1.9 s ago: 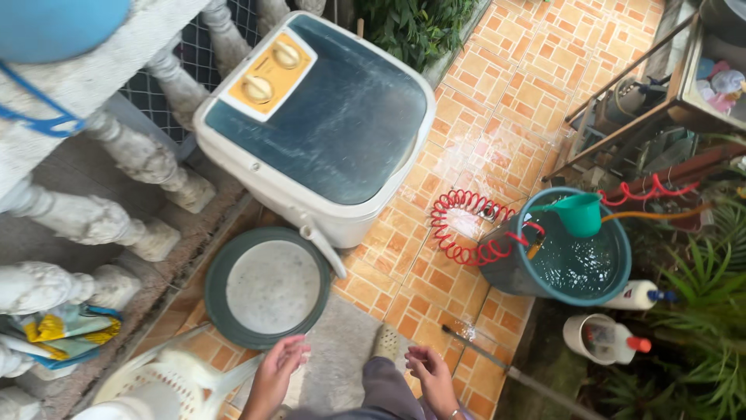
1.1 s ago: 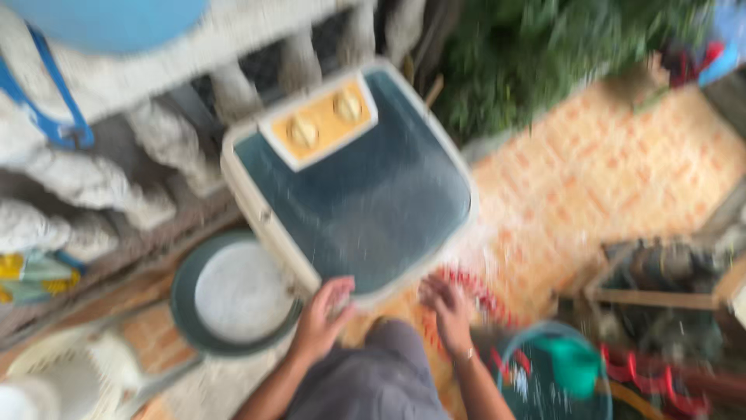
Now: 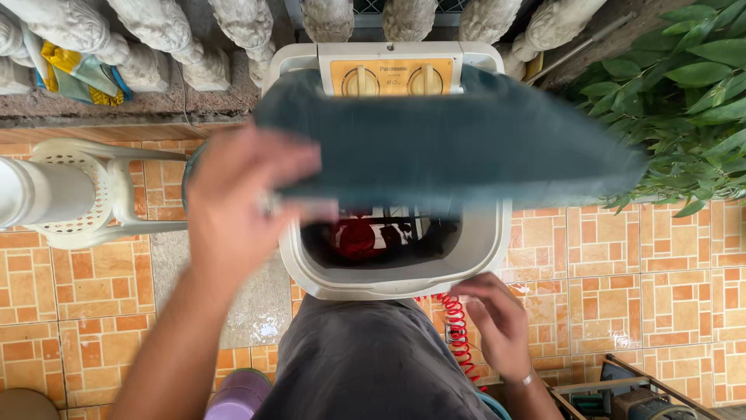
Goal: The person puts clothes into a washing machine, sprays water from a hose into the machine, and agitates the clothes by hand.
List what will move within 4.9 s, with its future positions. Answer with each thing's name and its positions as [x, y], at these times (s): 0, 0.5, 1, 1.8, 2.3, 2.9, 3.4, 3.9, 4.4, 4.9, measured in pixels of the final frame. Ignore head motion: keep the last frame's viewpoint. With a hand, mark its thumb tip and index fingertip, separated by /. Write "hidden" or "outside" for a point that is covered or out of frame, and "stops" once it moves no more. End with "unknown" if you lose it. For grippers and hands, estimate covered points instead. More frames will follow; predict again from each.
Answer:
dark blue washing machine lid: [437, 140] [416, 59] [402, 7] [400, 7] [400, 7] [400, 7] [400, 7] [400, 7] [400, 7] hidden
grey drain hose: [280, 243] [280, 243] [280, 243] [280, 243] [280, 243] [280, 243] [280, 243] [280, 243] [303, 218] [289, 224]
right hand: [467, 306]/[456, 294] [433, 288]/[430, 277] [435, 269]/[437, 263] [441, 257]/[447, 254] [482, 272]/[483, 262] [480, 264]/[478, 259] [432, 274]/[432, 271] [315, 277]/[317, 261] [309, 268]/[315, 257] [302, 267]/[310, 253]

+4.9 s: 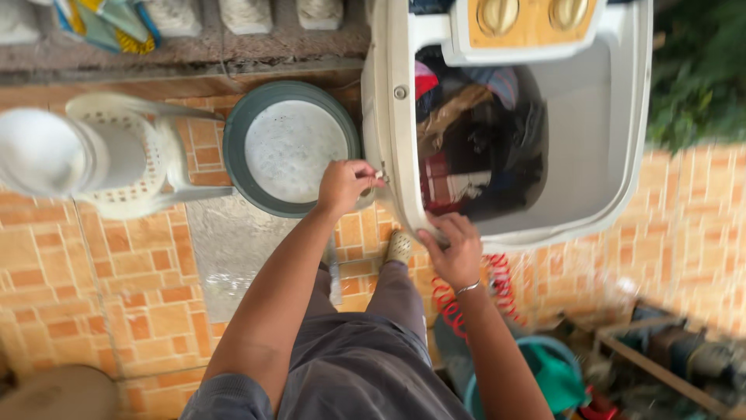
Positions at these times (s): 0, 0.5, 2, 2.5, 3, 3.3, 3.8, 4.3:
grey drain hose: [371, 187] [365, 235] [466, 232] [465, 227] [471, 245] stops
black and orange spray nozzle: hidden hidden [513, 357] [513, 357] [513, 357] [511, 357] [507, 357] [513, 378]
red coiled hose: [499, 286] [499, 286] [499, 286] [499, 286] [499, 286] [499, 286] [499, 286] [582, 298]
left hand: [382, 185]/[377, 182] [379, 243]/[372, 235] [484, 235]/[488, 214] unknown
right hand: [420, 232]/[429, 216] [369, 251]/[384, 239] [498, 225]/[499, 226] [480, 217]/[487, 213] [448, 270]/[446, 265] [456, 305]/[466, 303] [503, 352]/[494, 349] [490, 393]/[485, 385]

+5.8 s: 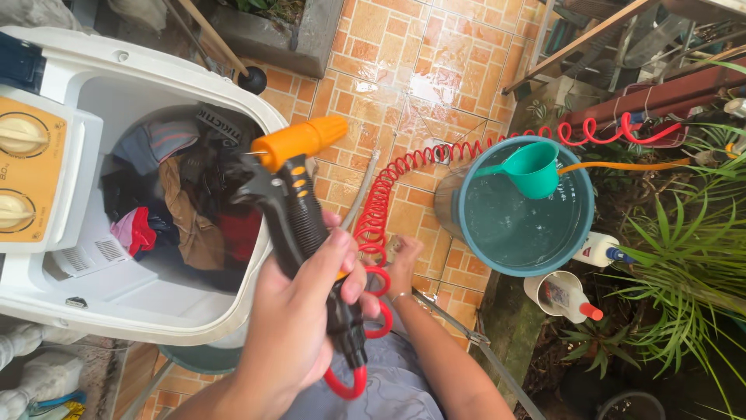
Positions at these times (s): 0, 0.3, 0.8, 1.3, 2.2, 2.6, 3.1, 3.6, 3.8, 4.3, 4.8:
black and orange spray nozzle: [294, 216] [230, 222] [165, 211] [150, 221] [230, 255] [244, 225] [182, 261] [217, 261] [231, 260] [242, 264] [213, 275]
red coiled hose: [379, 198] [371, 212] [436, 254] [419, 244] [396, 220] [391, 229] [392, 228] [390, 216] [392, 215] [372, 220] [345, 235]
left hand: [339, 241]/[340, 225] [289, 271]/[281, 226] [212, 219]/[203, 199] [179, 220]/[182, 215] [226, 247]/[223, 256] [234, 231]/[246, 236] [150, 242]/[159, 255] [202, 260]/[197, 259] [220, 263]/[208, 257] [240, 276]/[234, 267] [233, 297]/[221, 293]
right hand: [365, 257]/[395, 237] [364, 249]/[369, 237] [474, 254]/[470, 248] [462, 249]/[464, 254] [405, 210]/[407, 221] [402, 226]/[404, 232] [405, 227]/[409, 237] [404, 216]/[412, 225] [392, 216]/[395, 223] [363, 215]/[365, 216] [184, 214]/[179, 201]

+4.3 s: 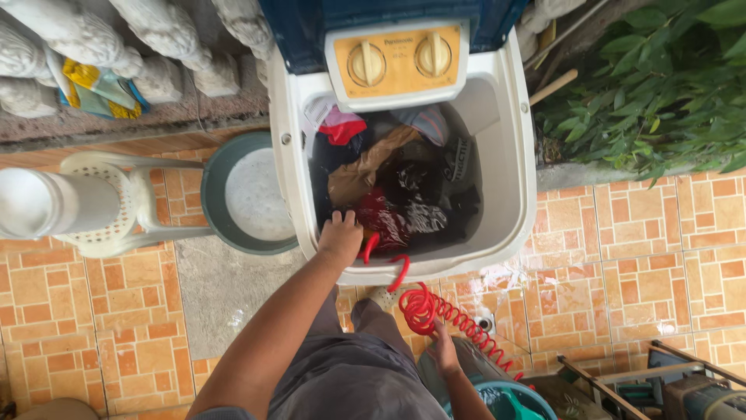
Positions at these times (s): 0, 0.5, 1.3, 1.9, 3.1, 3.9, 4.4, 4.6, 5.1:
black and orange spray nozzle: [364, 239] [356, 228] [347, 214] [352, 212] [359, 216] [359, 226] [364, 175] [363, 168] [352, 205]
red coiled hose: [420, 309] [399, 288] [387, 264] [400, 267] [404, 271] [419, 287] [436, 271] [416, 284] [394, 296]
cream control knob: [434, 56] [434, 56] [430, 72] [429, 56] stops
left hand: [352, 241]/[355, 230] [344, 254]/[338, 237] [341, 248]/[333, 243] [341, 245]/[333, 239] [342, 242]/[334, 235] [348, 222]/[348, 229] [350, 205]/[359, 195] [355, 203]/[361, 197] [356, 227]/[358, 224]
right hand: [440, 317]/[432, 311] [430, 215]/[440, 207] [435, 46]/[444, 73] [426, 77]/[429, 40] [415, 132]/[431, 111] [380, 260]/[386, 256] [399, 262]/[408, 260] [418, 285]/[423, 284] [395, 297]/[402, 294]

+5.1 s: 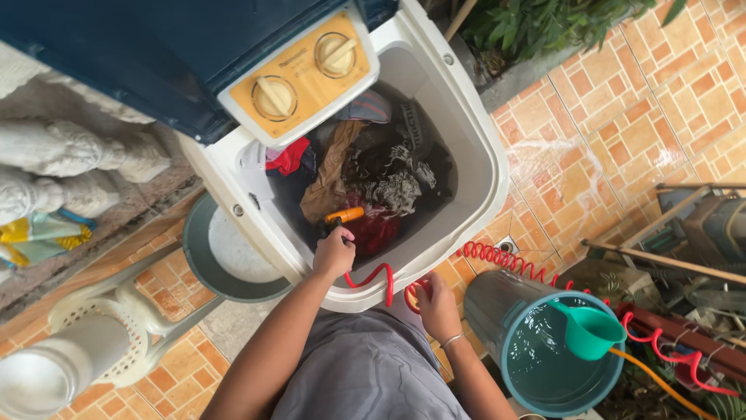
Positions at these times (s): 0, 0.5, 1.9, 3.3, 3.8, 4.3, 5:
black and orange spray nozzle: [337, 224] [355, 233] [361, 252] stops
red coiled hose: [417, 292] [434, 266] [513, 272] [513, 272] [513, 272] [513, 272] [420, 271]
left hand: [351, 242]/[352, 237] [346, 255]/[343, 243] [466, 230]/[449, 212] [472, 229]/[453, 213] [471, 229]/[453, 215] [471, 229]/[453, 216] [390, 301]/[386, 267]
right hand: [418, 288]/[423, 280] [404, 292]/[421, 270] [521, 375]/[519, 370] [512, 372]/[508, 369] [507, 371]/[504, 368] [505, 365]/[503, 360] [405, 304]/[414, 285]

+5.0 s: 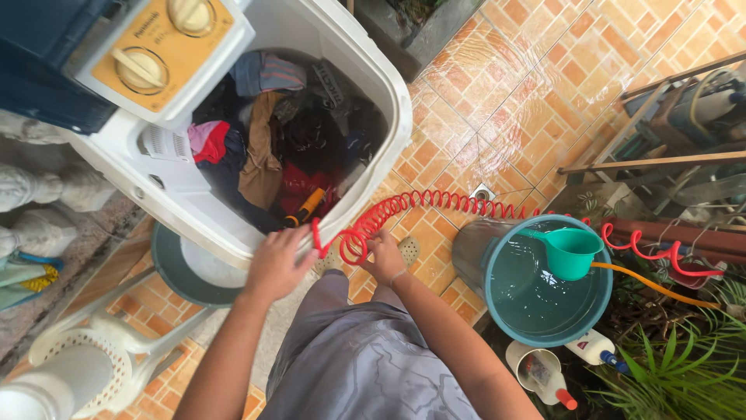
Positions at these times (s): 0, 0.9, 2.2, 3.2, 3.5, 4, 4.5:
red coiled hose: [367, 228] [407, 245] [418, 265] [340, 277] stops
red and pink garment: [209, 141] [209, 141] [209, 141] [209, 141] [209, 141] [230, 161] [275, 96]
left hand: [319, 254]/[307, 222] [328, 269]/[341, 232] [345, 276]/[352, 260] [228, 185]/[223, 194] [223, 182]/[219, 167] [222, 184]/[210, 162] [224, 186]/[208, 166]
right hand: [361, 264]/[365, 243] [379, 272]/[374, 281] [410, 277]/[404, 280] [285, 212]/[281, 199] [239, 171]/[227, 151] [262, 167]/[262, 162] [316, 113]/[323, 92]

